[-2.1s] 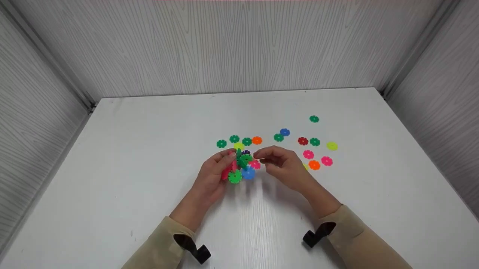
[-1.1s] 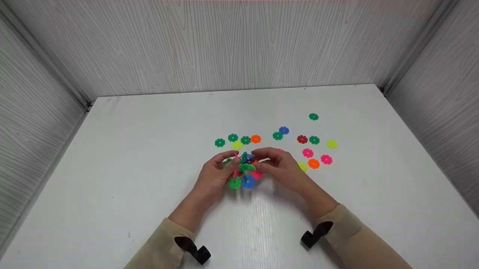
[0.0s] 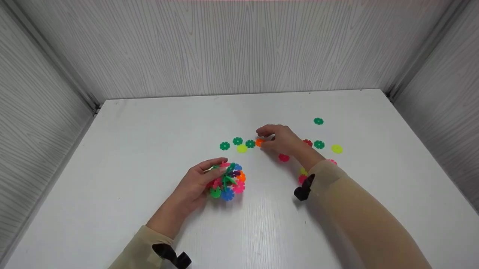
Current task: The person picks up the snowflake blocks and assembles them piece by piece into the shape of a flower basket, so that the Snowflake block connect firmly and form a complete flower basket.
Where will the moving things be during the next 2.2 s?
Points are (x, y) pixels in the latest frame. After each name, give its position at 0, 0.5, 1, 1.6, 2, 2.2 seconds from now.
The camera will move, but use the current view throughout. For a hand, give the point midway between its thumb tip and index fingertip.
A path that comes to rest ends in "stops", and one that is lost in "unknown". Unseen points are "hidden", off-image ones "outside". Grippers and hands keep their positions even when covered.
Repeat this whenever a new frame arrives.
multicolored snowflake block basket: (228, 182) (238, 183) (250, 189) (248, 193) (248, 196) (248, 198)
orange snowflake block: (260, 143) (266, 149) (261, 157) (253, 169) (252, 175) (252, 178)
left hand: (223, 161) (234, 166) (250, 170) (250, 173) (251, 176) (252, 179)
right hand: (255, 136) (259, 147) (256, 154) (248, 162) (247, 167) (246, 170)

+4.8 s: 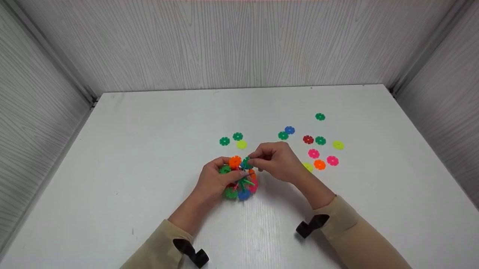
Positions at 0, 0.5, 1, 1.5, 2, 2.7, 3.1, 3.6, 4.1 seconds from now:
orange snowflake block: (235, 162) (235, 161) (234, 165) (230, 166) (228, 164) (225, 165) stops
green snowflake block: (247, 163) (247, 162) (247, 162) (243, 161) (240, 159) (237, 159) stops
yellow snowflake block: (242, 145) (242, 145) (242, 145) (242, 145) (243, 150) (254, 152) (247, 157) stops
right hand: (245, 157) (244, 156) (246, 141) (238, 136) (239, 147) (250, 147) (246, 153) stops

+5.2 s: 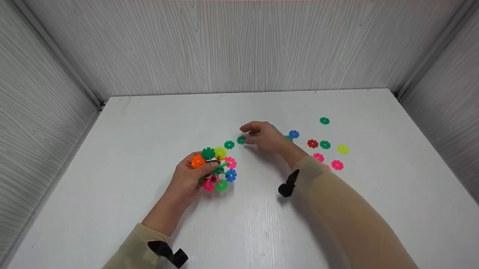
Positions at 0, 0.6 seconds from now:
green snowflake block: (241, 140) (247, 151)
right hand: (240, 132) (241, 149)

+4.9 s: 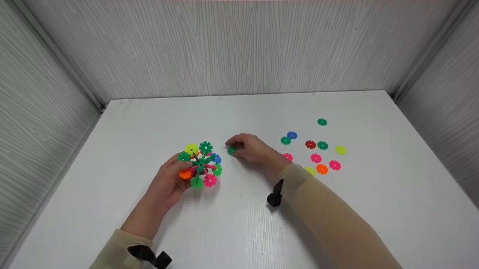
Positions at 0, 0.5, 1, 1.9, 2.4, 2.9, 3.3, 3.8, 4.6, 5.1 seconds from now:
multicolored snowflake block basket: (201, 165) (222, 164) (248, 161) (251, 168) (251, 169) (249, 169) (249, 169) (249, 169) (257, 172) (251, 168)
orange snowflake block: (186, 174) (208, 174) (236, 170) (241, 180) (241, 180) (242, 181) (242, 181) (242, 182) hidden hidden
green snowflake block: (184, 157) (206, 157) (232, 153) (237, 164) (237, 164) (237, 164) (237, 165) (237, 165) hidden hidden
yellow snowflake block: (192, 149) (212, 150) (238, 146) (241, 155) (241, 155) (242, 155) (243, 156) (243, 156) (243, 163) (237, 159)
green snowflake block: (206, 147) (225, 146) (251, 142) (253, 151) (253, 151) (254, 152) (254, 152) (256, 153) (250, 156) (242, 153)
green snowflake block: (231, 150) (249, 158) (273, 147) (265, 155) (264, 156) (262, 158) (261, 159) (262, 160) (262, 156) (254, 151)
left hand: (191, 154) (213, 154) (239, 151) (247, 157) (246, 157) (247, 158) (247, 158) (248, 158) (248, 158) (241, 154)
right hand: (226, 147) (244, 157) (269, 141) (263, 150) (263, 150) (261, 153) (261, 154) (260, 154) (272, 143) (284, 151)

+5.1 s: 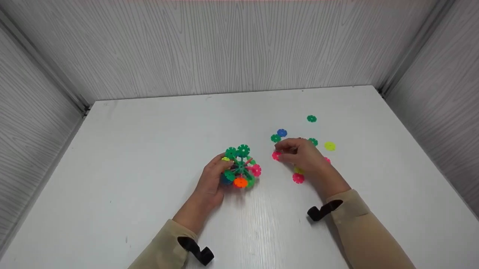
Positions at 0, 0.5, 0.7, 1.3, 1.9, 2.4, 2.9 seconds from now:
pink snowflake block: (276, 155) (276, 155) (271, 151) (257, 157) stops
right hand: (273, 149) (270, 152) (266, 148) (252, 148) stops

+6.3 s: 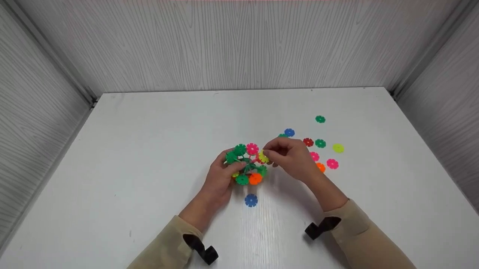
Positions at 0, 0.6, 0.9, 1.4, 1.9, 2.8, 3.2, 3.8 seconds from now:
pink snowflake block: (252, 149) (254, 150) (253, 150) (255, 150) (254, 147) (245, 143) stops
yellow snowflake block: (263, 156) (266, 159) (269, 158) (264, 162) (264, 151) (257, 146) stops
pink snowflake block: hidden hidden hidden hidden hidden (296, 171) (289, 162) (267, 152)
right hand: (260, 149) (261, 151) (262, 150) (258, 154) (263, 146) (290, 166) (283, 157) (265, 149)

